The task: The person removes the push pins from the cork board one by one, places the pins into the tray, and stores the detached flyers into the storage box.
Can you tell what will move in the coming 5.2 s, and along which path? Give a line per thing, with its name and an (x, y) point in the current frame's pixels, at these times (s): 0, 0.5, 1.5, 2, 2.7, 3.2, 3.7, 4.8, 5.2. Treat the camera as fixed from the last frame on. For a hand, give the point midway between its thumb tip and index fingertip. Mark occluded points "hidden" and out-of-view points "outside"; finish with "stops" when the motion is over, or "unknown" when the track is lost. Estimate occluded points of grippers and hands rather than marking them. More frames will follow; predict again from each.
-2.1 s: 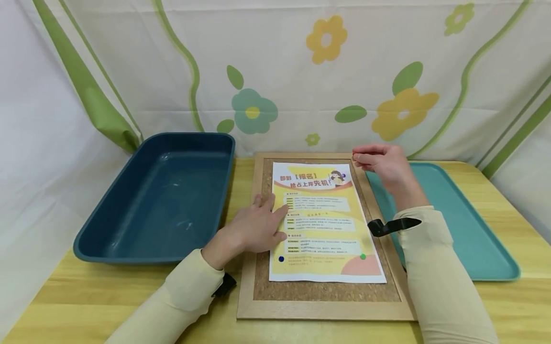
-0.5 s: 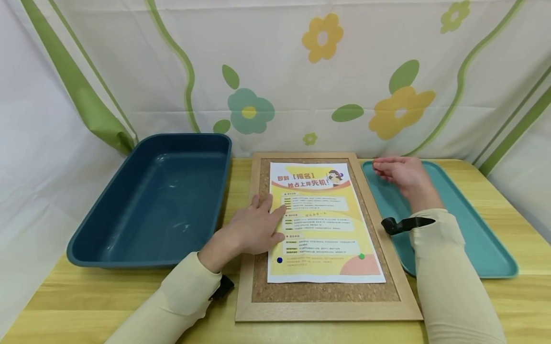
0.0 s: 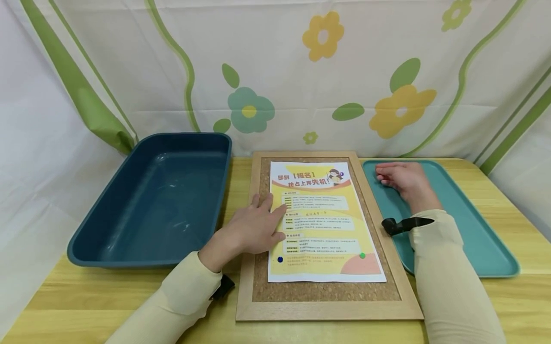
right hand: (377, 168) (378, 169) (378, 170) (377, 169) (378, 169) (375, 162) (357, 156) (343, 168) (343, 171)

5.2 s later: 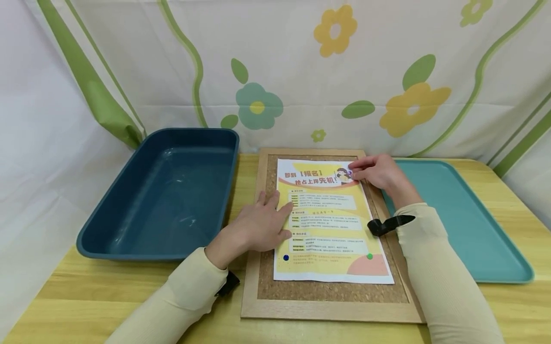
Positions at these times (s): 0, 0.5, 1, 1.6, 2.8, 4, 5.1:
purple push pin: (350, 173) (348, 173) (349, 173) (349, 174) (349, 173) (350, 173) (365, 161)
right hand: (351, 170) (349, 172) (349, 172) (349, 172) (350, 174) (351, 173) (365, 162)

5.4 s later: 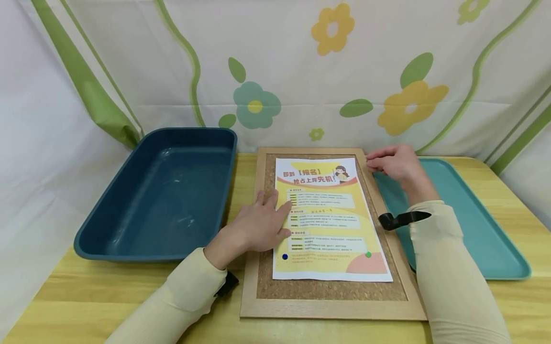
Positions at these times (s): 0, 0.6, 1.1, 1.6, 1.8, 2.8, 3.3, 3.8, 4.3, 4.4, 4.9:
purple push pin: (368, 159) (379, 156) (384, 154) (387, 161) (387, 164) (388, 169) stops
right hand: (368, 159) (378, 155) (383, 152) (386, 160) (386, 163) (388, 168) stops

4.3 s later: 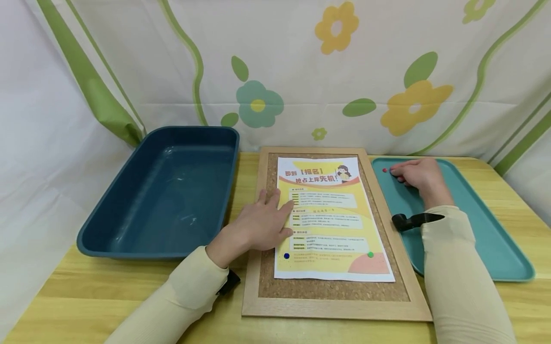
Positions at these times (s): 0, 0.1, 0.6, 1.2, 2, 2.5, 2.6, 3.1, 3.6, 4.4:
right hand: (391, 169) (391, 168) (392, 168) (393, 168) (387, 157) (373, 152) (369, 152) (356, 153) (343, 162) (322, 176)

